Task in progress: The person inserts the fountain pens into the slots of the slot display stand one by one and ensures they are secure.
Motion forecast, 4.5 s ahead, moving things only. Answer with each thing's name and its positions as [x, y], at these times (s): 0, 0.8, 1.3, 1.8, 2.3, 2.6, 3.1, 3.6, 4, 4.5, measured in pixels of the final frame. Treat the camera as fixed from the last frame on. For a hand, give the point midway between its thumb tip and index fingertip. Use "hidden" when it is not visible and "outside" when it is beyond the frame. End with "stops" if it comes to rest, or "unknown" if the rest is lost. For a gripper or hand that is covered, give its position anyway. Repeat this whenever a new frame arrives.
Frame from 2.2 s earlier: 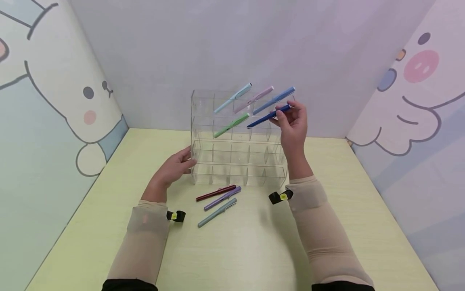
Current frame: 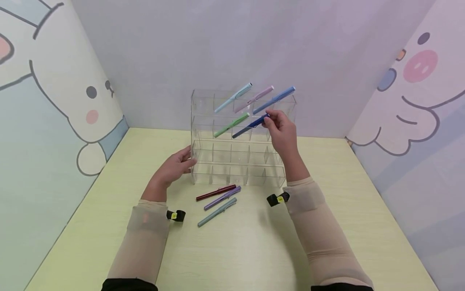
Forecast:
right hand: [266, 113] [272, 109] [283, 115] [286, 131] [285, 139] [279, 145] [255, 165] [235, 193] [229, 203] [228, 209]

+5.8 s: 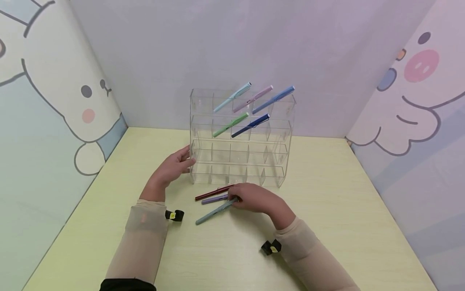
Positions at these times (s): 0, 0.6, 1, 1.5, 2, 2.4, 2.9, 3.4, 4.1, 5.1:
gray-green fountain pen: [217, 211] [229, 202] [238, 192] [258, 173] [270, 157] [282, 143] [295, 114] [286, 117] [272, 125] [270, 127]
right hand: [231, 206] [234, 197] [243, 182] [265, 159] [285, 144] [301, 130] [317, 100] [305, 103] [289, 113] [288, 116]

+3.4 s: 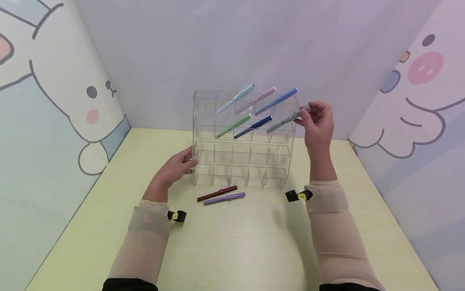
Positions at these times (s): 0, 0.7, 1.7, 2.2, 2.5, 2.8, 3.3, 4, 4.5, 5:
gray-green fountain pen: [288, 119] [274, 127] stops
right hand: [308, 105] [292, 115] [291, 118] [290, 119] [290, 119] [290, 118] [298, 120] [301, 135] [279, 148] [249, 175]

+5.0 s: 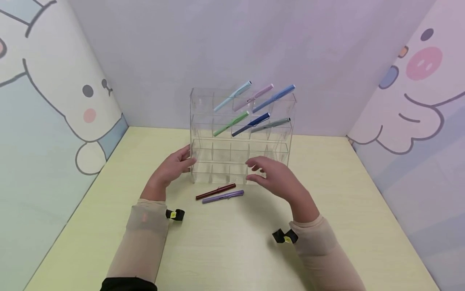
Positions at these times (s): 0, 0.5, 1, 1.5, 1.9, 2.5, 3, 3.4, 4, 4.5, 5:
purple fountain pen: [223, 196] [223, 196] [222, 197] [223, 196] [223, 196] [223, 194] [226, 193] [232, 183] [255, 157] [262, 143] [248, 139]
right hand: [247, 173] [234, 192] [234, 200] [237, 200] [241, 200] [238, 194] [233, 189] [240, 175] [271, 148] [280, 136] [261, 131]

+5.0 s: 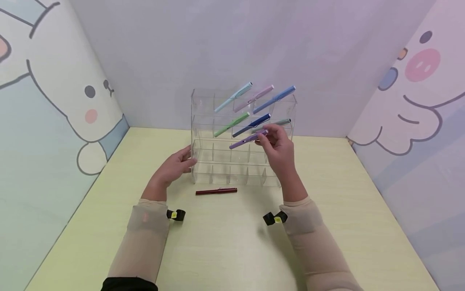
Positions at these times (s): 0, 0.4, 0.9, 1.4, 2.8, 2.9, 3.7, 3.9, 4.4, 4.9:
purple fountain pen: [248, 139] [243, 142] [236, 146] [233, 148] stops
right hand: [262, 132] [253, 135] [246, 139] [243, 140] [244, 138] [246, 137] [245, 155] [239, 168] [233, 185] [232, 191]

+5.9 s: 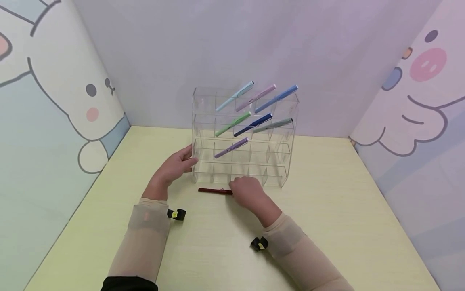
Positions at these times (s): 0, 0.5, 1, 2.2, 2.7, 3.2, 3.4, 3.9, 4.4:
dark red fountain pen: [219, 191] [222, 187] [222, 184] [257, 161] [275, 141] [271, 142] [267, 143] [259, 146] [254, 148]
right hand: [236, 193] [234, 188] [229, 181] [267, 149] [292, 133] [287, 134] [283, 135] [274, 139] [267, 142]

